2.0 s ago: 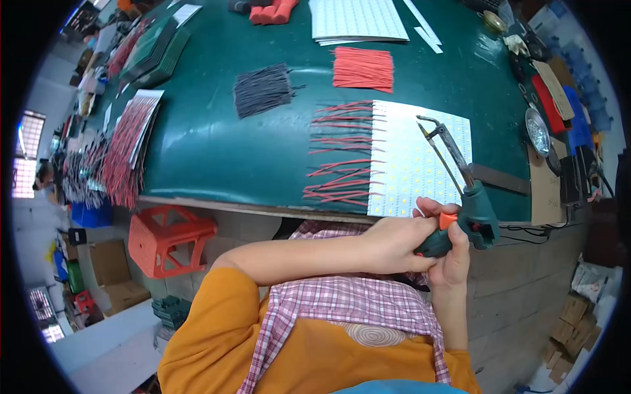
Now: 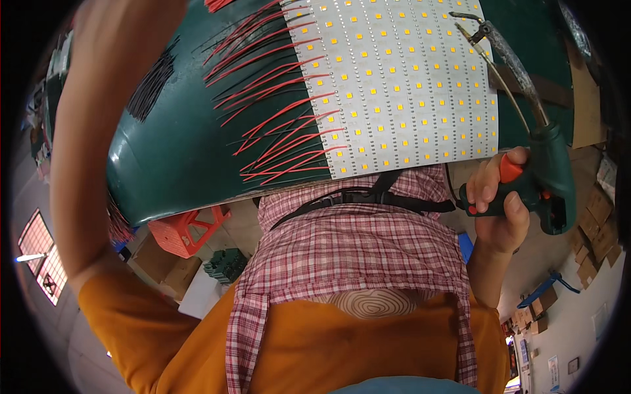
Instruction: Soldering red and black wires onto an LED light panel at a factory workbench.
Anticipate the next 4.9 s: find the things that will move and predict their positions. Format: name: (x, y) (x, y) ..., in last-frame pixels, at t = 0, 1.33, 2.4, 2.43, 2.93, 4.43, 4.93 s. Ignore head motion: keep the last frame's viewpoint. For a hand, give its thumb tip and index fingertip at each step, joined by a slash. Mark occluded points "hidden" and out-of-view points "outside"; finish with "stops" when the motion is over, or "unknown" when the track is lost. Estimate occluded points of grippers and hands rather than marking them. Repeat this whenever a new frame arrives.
green soldering gun: (547, 143) (456, 206) (472, 163) (474, 158) (470, 74) (473, 133) (503, 127)
a few short red wires: hidden (347, 148) (186, 93) (193, 79) (320, 2) (343, 23) (349, 19)
right hand: (519, 199)/(507, 141) (431, 235)/(437, 220) (450, 200)/(451, 168) (451, 197)/(452, 164) (443, 139)/(441, 111) (433, 184)/(434, 169) (454, 171)/(459, 143)

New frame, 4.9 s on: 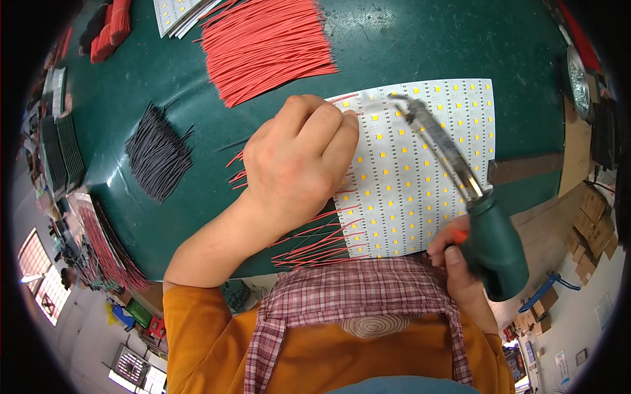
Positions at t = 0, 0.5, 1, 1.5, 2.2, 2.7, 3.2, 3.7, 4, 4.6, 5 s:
green soldering gun: (484, 209) (483, 206) (476, 182) (466, 178) (460, 177) (459, 178) (448, 171) (450, 173) (450, 176) (455, 177) (452, 183)
small bunch of black wires: hidden hidden (146, 109) (131, 94) (133, 94) (129, 91) (133, 102) (113, 87) (104, 89) (157, 210) (187, 199)
left hand: (336, 133)/(350, 116) (295, 124)/(307, 104) (144, 115)/(140, 105) (131, 100)/(132, 98) (132, 100)/(131, 97) (126, 104)/(127, 99) (122, 113)/(126, 108) (100, 101)/(101, 96) (126, 94)/(126, 93) (133, 212)/(135, 193) (174, 191)/(178, 170)
right hand: (437, 251)/(444, 221) (446, 249)/(455, 217) (443, 227)/(450, 198) (437, 224)/(445, 196) (433, 224)/(438, 197) (432, 222)/(439, 196) (424, 219)/(427, 190) (429, 220)/(432, 194) (426, 223)/(430, 196) (426, 228)/(430, 197) (423, 232)/(428, 200)

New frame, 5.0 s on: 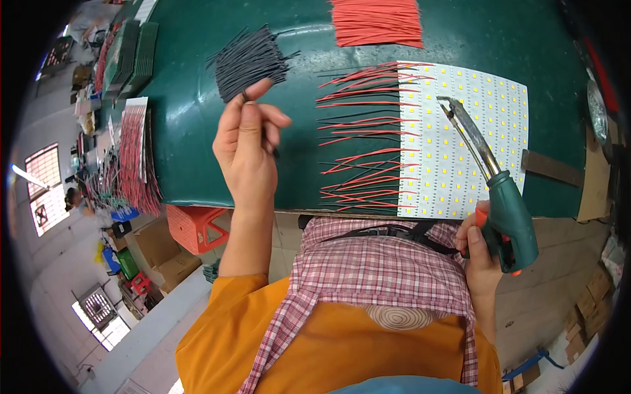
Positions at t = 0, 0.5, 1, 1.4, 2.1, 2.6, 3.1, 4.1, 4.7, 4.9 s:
green soldering gun: (501, 184) (485, 167) (546, 178) (521, 190) (481, 246) (482, 237) (501, 235) (489, 240) (478, 219) (476, 218)
small bunch of black wires: (258, 120) (413, 206) (279, 112) (414, 115) (406, 134) (407, 132) (409, 129) (412, 134) (411, 126) (410, 126)
left hand: (251, 106)/(263, 92) (424, 197)/(430, 209) (240, 101)/(267, 96) (373, 124)/(402, 106) (384, 145)/(400, 130) (388, 146)/(400, 131) (388, 145)/(405, 128) (388, 147)/(407, 131) (391, 139)/(404, 125) (391, 139)/(404, 124)
right hand: (467, 228)/(477, 198) (441, 217)/(451, 185) (497, 227)/(499, 186) (485, 232)/(486, 205) (440, 273)/(449, 258) (447, 268)/(459, 244) (450, 268)/(452, 260) (448, 266)/(454, 253) (449, 251)/(446, 253) (444, 254)/(444, 249)

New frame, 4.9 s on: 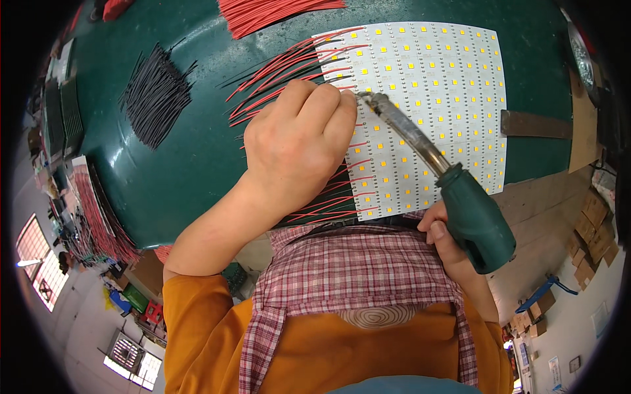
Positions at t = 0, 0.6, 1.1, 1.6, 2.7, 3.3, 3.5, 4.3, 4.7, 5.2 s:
green soldering gun: (455, 181) (465, 189) (455, 191) (459, 188) (457, 203) (454, 203) (459, 202) (452, 205) (458, 204) (453, 208)
small bunch of black wires: (355, 96) (329, 91) (354, 108) (355, 104) (353, 124) (359, 125) (360, 124) (359, 133) (359, 130) (361, 141)
left hand: (335, 116)/(345, 96) (309, 112)/(322, 94) (335, 126)/(345, 112) (334, 126)/(345, 109) (334, 138)/(346, 121) (338, 140)/(355, 127) (338, 139)/(355, 126) (340, 147)/(353, 135) (337, 144)/(352, 134) (344, 155)/(354, 144)
right hand: (425, 227)/(423, 222) (433, 228)/(430, 221) (432, 226)/(427, 223) (430, 229)/(428, 214) (433, 237)/(431, 223) (431, 233)/(430, 231) (431, 234)/(432, 222) (429, 236)/(434, 223) (432, 239)/(437, 221) (437, 237)/(435, 226)

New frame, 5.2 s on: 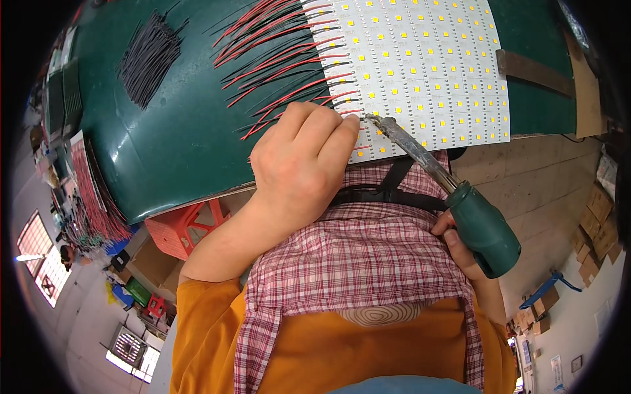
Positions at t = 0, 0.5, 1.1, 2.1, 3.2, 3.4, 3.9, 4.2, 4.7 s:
green soldering gun: (461, 196) (465, 191) (462, 189) (485, 176) (473, 170) (472, 167) (468, 168) (466, 167) (466, 202)
a few short black wires: hidden hidden hidden hidden hidden hidden hidden (127, 31) (347, 132)
left hand: (340, 134)/(351, 121) (335, 126)/(349, 113) (344, 128)/(352, 118) (350, 141)/(355, 126) (152, 24)/(151, 21) (154, 25)/(152, 22) (146, 21)/(145, 18) (136, 21)/(137, 18) (339, 155)/(350, 142)
right hand: (443, 227)/(441, 216) (443, 231)/(449, 203) (441, 223)/(441, 217) (457, 217)/(456, 192) (444, 214)/(448, 177) (441, 209)/(441, 197) (442, 211)/(445, 176) (440, 210)/(443, 175) (444, 228)/(454, 204)

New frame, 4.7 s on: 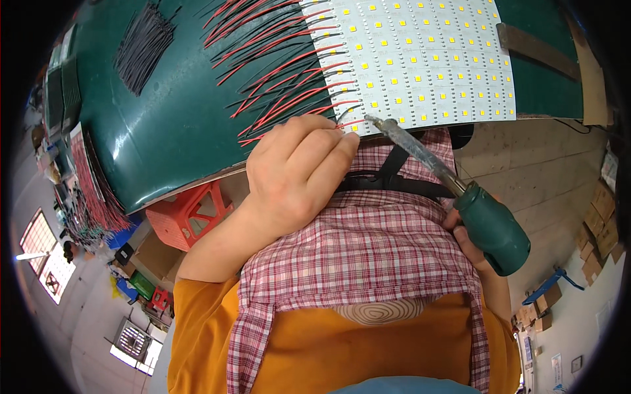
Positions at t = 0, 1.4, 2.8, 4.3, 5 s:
green soldering gun: (470, 197) (480, 184) (479, 151) (502, 157) (484, 129)
a few short black wires: (347, 124) (356, 127) (354, 37) (359, 47) hidden
left hand: (339, 147)/(349, 134) (340, 148)/(354, 131) (334, 60)/(344, 38) (340, 66)/(350, 51) outside
right hand: (447, 224)/(457, 199) (457, 216)/(456, 201) (444, 205)/(445, 195) (464, 205)/(470, 170) (456, 172)/(459, 146)

